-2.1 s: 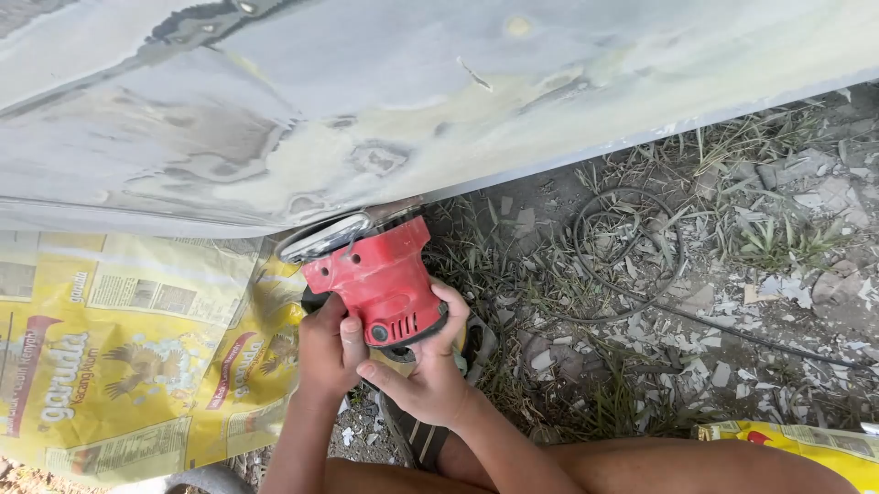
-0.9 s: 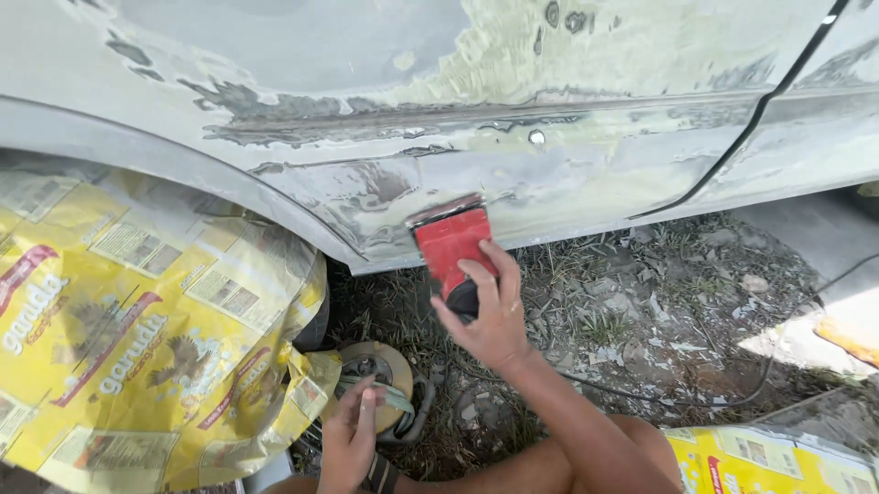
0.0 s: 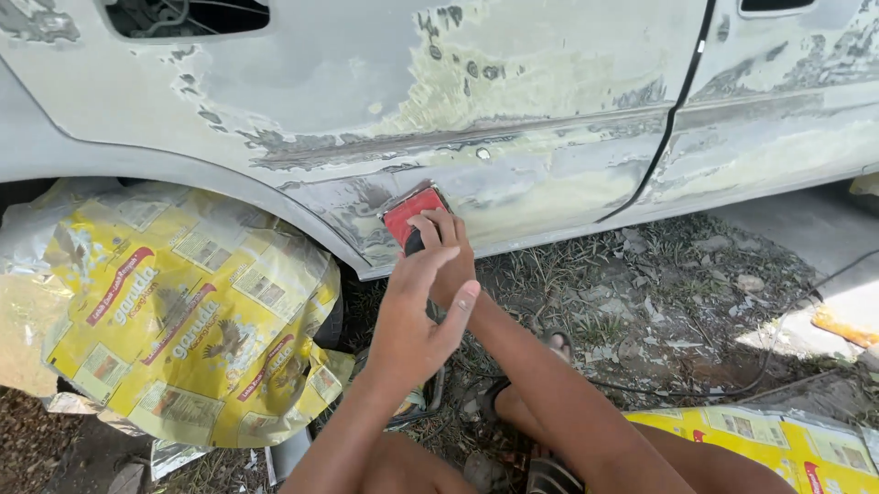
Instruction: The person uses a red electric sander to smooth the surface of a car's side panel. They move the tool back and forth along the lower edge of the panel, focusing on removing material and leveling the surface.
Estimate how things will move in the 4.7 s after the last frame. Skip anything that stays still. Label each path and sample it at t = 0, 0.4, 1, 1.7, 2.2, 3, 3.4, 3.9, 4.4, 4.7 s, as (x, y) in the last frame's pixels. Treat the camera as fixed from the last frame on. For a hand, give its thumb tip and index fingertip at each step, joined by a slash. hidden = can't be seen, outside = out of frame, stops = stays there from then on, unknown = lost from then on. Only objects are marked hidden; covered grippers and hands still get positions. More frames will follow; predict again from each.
red electric sander: (416, 220) (551, 172) (559, 156) (573, 241) (504, 265) (529, 262) (518, 265) (518, 265) (509, 265) (482, 273)
left hand: (475, 285)/(460, 247) (439, 267)/(426, 241) (580, 209)/(575, 164) (567, 243)/(540, 256) (522, 301)/(495, 288) (529, 302)/(511, 285) (516, 301)/(497, 286) (511, 303)/(492, 289) (503, 305)/(481, 289) (476, 317)/(455, 301)
right hand: (404, 249)/(412, 225) (544, 189)/(573, 166) (555, 173)/(553, 169) (579, 242)/(601, 247) (513, 282)/(526, 272) (538, 277)/(548, 271) (524, 282)/(536, 272) (526, 279)/(537, 271) (517, 282)/(529, 271) (493, 290)/(506, 276)

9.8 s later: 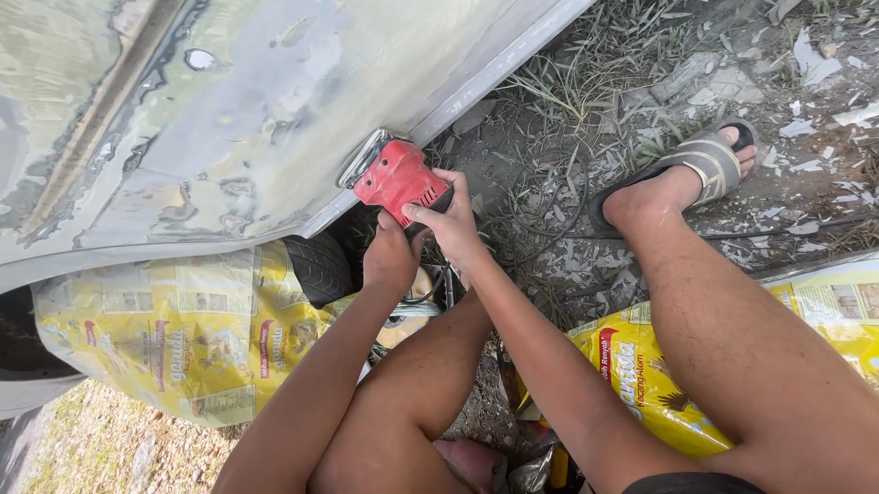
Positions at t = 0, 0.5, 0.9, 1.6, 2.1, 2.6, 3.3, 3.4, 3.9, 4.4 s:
red electric sander: (397, 180) (385, 190) (406, 173) (413, 167) (386, 193) (411, 170) (426, 152) (426, 148) (401, 172) (398, 172)
left hand: (427, 232)/(391, 222) (416, 243)/(380, 233) (435, 230)/(398, 215) (444, 223)/(405, 209) (418, 246)/(381, 231) (441, 227)/(401, 210) (441, 213)/(415, 191) (440, 209)/(417, 190) (424, 229)/(400, 221) (421, 235)/(388, 217)
right hand: (399, 207)/(432, 172) (388, 220)/(419, 182) (411, 199)/(445, 165) (418, 195)/(452, 159) (390, 221)/(422, 184) (410, 201)/(448, 163) (424, 179)/(458, 144) (423, 175)/(460, 139) (405, 198)/(443, 162) (394, 202)/(437, 164)

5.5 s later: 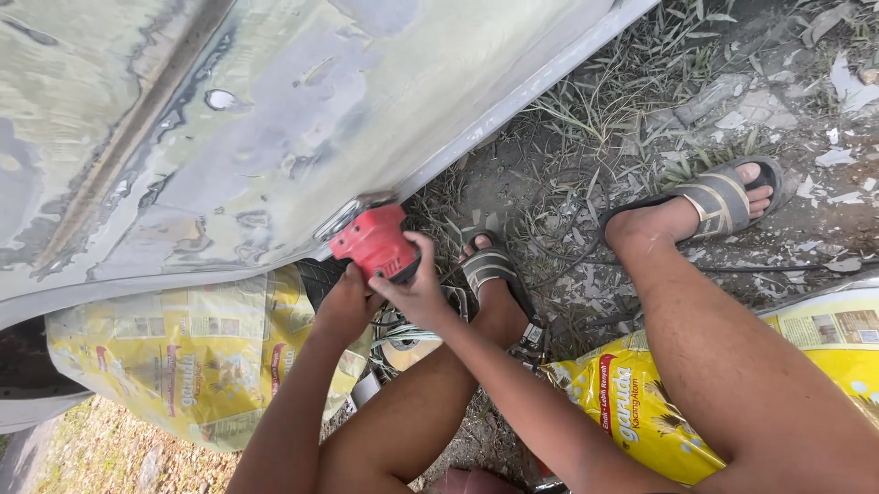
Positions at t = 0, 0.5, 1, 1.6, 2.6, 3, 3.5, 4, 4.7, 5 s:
red electric sander: (371, 239) (433, 186) (589, 68) (482, 131) (537, 87) (537, 90) (577, 64) (622, 22) (584, 65) (536, 101)
left hand: (388, 293)/(362, 280) (451, 250)/(418, 229) (611, 140)/(567, 118) (481, 204)/(472, 186) (549, 159)/(524, 151) (544, 150)/(521, 159) (577, 143)/(556, 131) (617, 110)/(586, 95) (597, 137)/(560, 126) (560, 170)/(517, 159)
right hand: (369, 283)/(406, 230) (436, 222)/(482, 177) (589, 86)/(653, 50) (474, 162)/(537, 129) (699, 61)/(625, 100) (679, 65)/(621, 105) (710, 36)/(667, 82) outside/(741, 32) (696, 32)/(672, 72) (636, 73)/(621, 112)

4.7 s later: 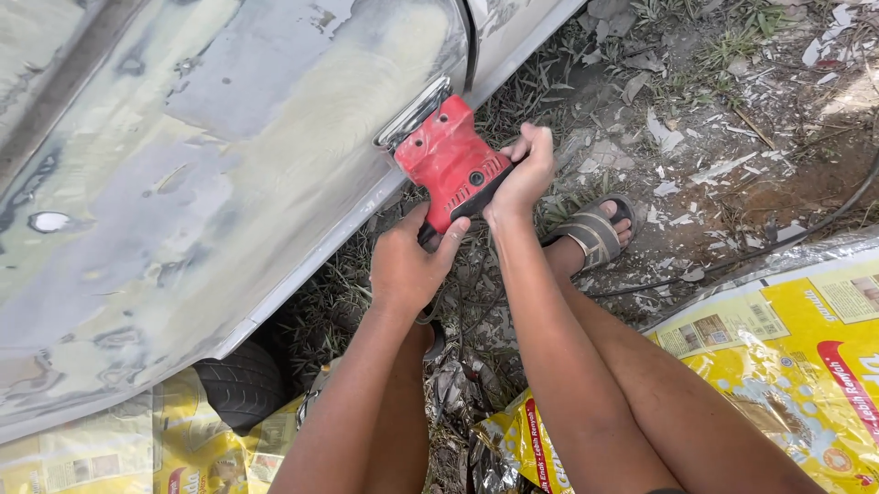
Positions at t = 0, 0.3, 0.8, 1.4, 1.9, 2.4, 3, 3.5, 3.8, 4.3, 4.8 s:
red electric sander: (445, 159) (408, 194) (417, 172) (417, 185) (383, 222) (371, 235) (373, 231) (411, 186) (350, 228) (231, 262) (89, 340)
left hand: (467, 222)/(436, 211) (440, 255)/(403, 245) (455, 237)/(416, 238) (435, 255)/(403, 249) (414, 285)/(376, 277) (399, 300)/(361, 289) (401, 298)/(363, 290) (435, 257)/(397, 252) (389, 299)/(371, 284) (413, 296)/(397, 265) (235, 336)/(235, 299)
right hand: (528, 127)/(518, 159) (487, 164)/(484, 196) (511, 140)/(502, 174) (505, 167)/(493, 197) (460, 208)/(454, 231) (441, 222)/(444, 244) (448, 218)/(445, 244) (491, 175)/(488, 198) (411, 228)/(409, 242) (175, 364)/(233, 350) outside/(62, 427)

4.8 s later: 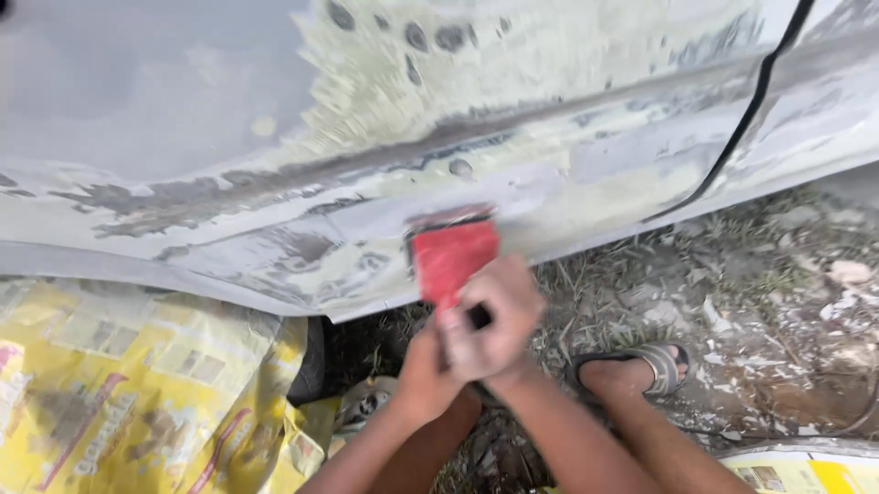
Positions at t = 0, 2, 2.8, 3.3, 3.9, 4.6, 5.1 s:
red electric sander: (455, 261) (137, 311) (215, 302) (570, 192) (642, 184) (578, 221) (504, 248)
right hand: (443, 311)/(459, 313) (172, 345)/(106, 338) (243, 337)/(204, 336) (584, 232)/(565, 202) (631, 224)/(618, 209) (579, 262)/(550, 257) (515, 305)/(492, 303)

